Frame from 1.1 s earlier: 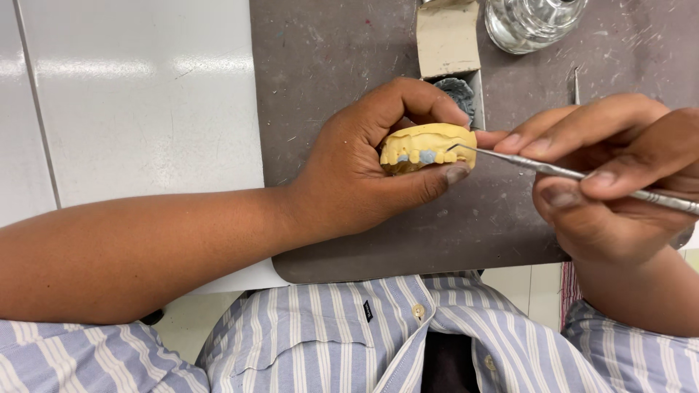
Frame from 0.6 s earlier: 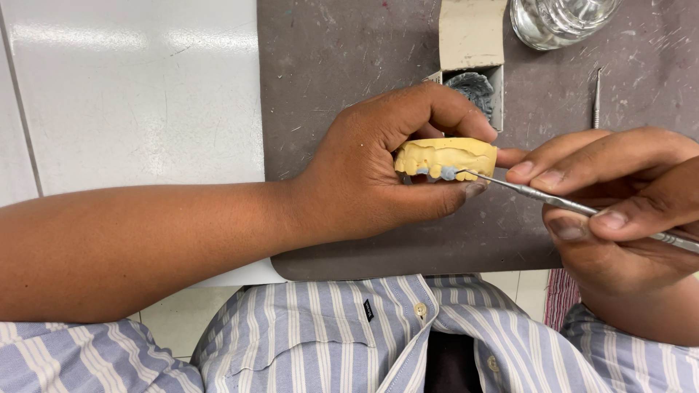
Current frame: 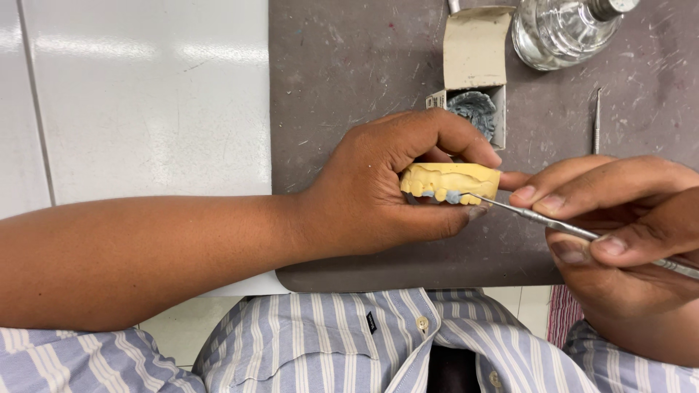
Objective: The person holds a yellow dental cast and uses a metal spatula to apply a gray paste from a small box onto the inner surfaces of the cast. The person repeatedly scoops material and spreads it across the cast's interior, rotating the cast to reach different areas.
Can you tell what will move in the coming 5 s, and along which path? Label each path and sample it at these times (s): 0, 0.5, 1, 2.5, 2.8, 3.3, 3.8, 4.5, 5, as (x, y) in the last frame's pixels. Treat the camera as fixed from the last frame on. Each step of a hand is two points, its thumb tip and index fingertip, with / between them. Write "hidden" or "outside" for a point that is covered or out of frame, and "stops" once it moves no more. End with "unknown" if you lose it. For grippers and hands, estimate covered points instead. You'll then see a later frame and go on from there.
yellow dental cast: (450, 182) (450, 185) (450, 185) (443, 167) (436, 168) (420, 134) (413, 129) (413, 128) (410, 124)
metal dental spatula: (606, 242) (604, 242) (603, 246) (658, 181) (633, 149) (599, 139) (583, 129) (613, 136) (584, 120)
left hand: (468, 215)/(479, 169) (470, 217)/(487, 163) (467, 218)/(485, 164) (474, 190)/(467, 149) (471, 185)/(451, 145) (457, 145)/(434, 109) (440, 138)/(428, 107) stops
right hand: (557, 230)/(598, 230) (558, 237)/(601, 235) (556, 248)/(584, 246) (634, 180)/(673, 187) (577, 136)/(617, 125) (516, 124)/(551, 129) (503, 120)/(536, 127) (525, 122)/(560, 129) (501, 111)/(535, 121)

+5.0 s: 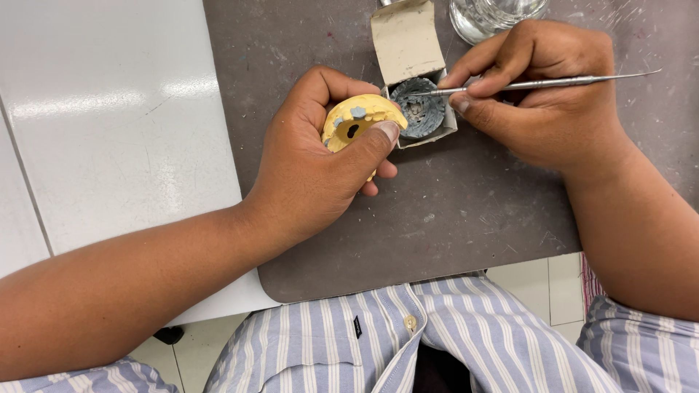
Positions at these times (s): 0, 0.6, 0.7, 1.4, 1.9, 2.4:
metal dental spatula: (535, 84) (544, 88) (552, 91) (536, 103) (616, 83) outside
right hand: (453, 91)/(486, 95) (453, 99)/(485, 97) (461, 102)/(491, 97) (450, 116)/(478, 115) (515, 78)/(556, 80) (632, 20)/(639, 15)

